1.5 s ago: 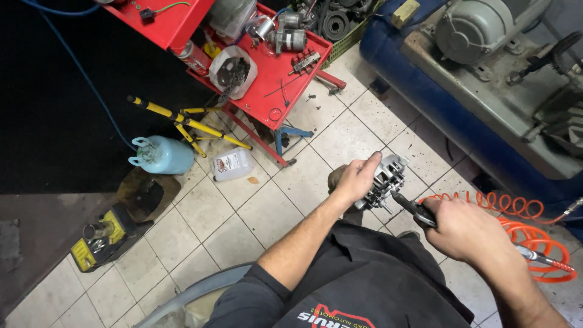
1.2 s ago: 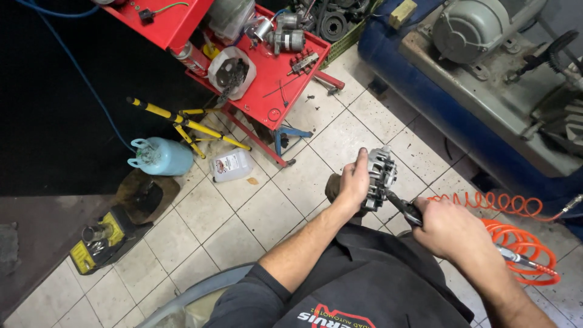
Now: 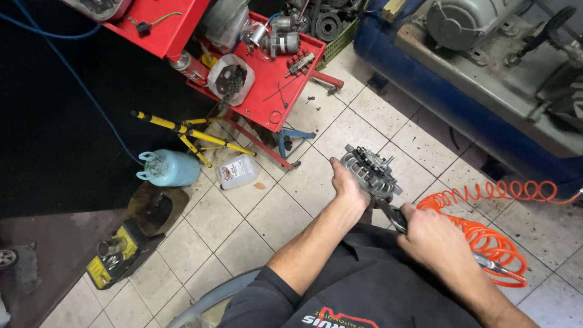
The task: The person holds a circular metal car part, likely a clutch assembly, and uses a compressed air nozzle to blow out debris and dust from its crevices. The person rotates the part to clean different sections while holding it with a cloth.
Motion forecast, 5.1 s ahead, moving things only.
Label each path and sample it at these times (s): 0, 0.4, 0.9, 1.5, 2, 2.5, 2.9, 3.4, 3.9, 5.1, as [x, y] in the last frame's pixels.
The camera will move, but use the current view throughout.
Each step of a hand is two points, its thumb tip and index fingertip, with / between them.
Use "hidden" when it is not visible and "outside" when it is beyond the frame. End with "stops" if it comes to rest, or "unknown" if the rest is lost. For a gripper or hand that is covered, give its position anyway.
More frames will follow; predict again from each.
round metal alternator housing: [370, 173] [369, 170] [361, 168] [362, 169] [358, 165] [368, 166] [368, 167] [377, 171] [381, 173] [374, 189]
black air blow gun: [397, 219] [403, 217] [400, 218] [401, 218] [402, 215] [399, 215] [404, 216] [415, 205] [419, 210] [442, 211]
orange coiled air hose: [483, 232] [491, 234] [491, 238] [487, 236] [490, 237] [486, 233] [493, 233] [510, 237] [515, 232] [506, 195]
left hand: [331, 160]/[350, 166] [330, 160]/[355, 156] [323, 157]/[347, 154] [322, 157]/[346, 153] [319, 154]/[346, 150] [337, 152]/[358, 163] [340, 152]/[359, 170] [352, 157]/[367, 172] [359, 161]/[369, 178] [349, 154]/[371, 162]
right hand: [408, 236]/[412, 221] [415, 236]/[421, 222] [409, 238]/[416, 223] [412, 234]/[416, 219] [413, 234]/[418, 219] [410, 233]/[413, 216] [416, 234]/[419, 221] [424, 223]/[429, 211] [431, 226]/[430, 212] [448, 228]/[442, 208]

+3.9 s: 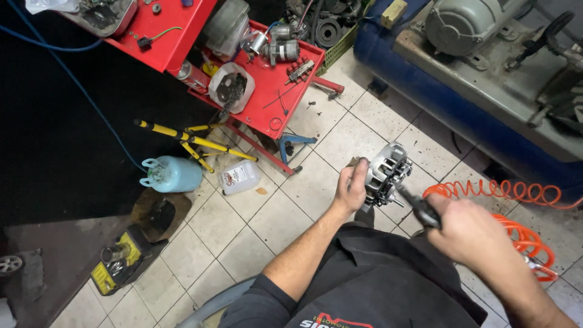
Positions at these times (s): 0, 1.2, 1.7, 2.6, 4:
round metal alternator housing: [385, 175] [378, 191] [379, 192] [375, 187] [369, 169]
black air blow gun: [424, 211] [447, 212] [454, 213] [452, 220] [402, 222]
orange coiled air hose: [521, 233] [512, 196] [520, 196] [508, 191] [470, 233]
left hand: [362, 163]/[373, 180] [353, 156]/[375, 164] [354, 156]/[375, 165] [347, 153]/[376, 160] [334, 161]/[357, 156]
right hand: [436, 227]/[434, 214] [453, 229]/[447, 209] [452, 224]/[450, 215] [462, 237]/[458, 230] [396, 229]/[405, 222]

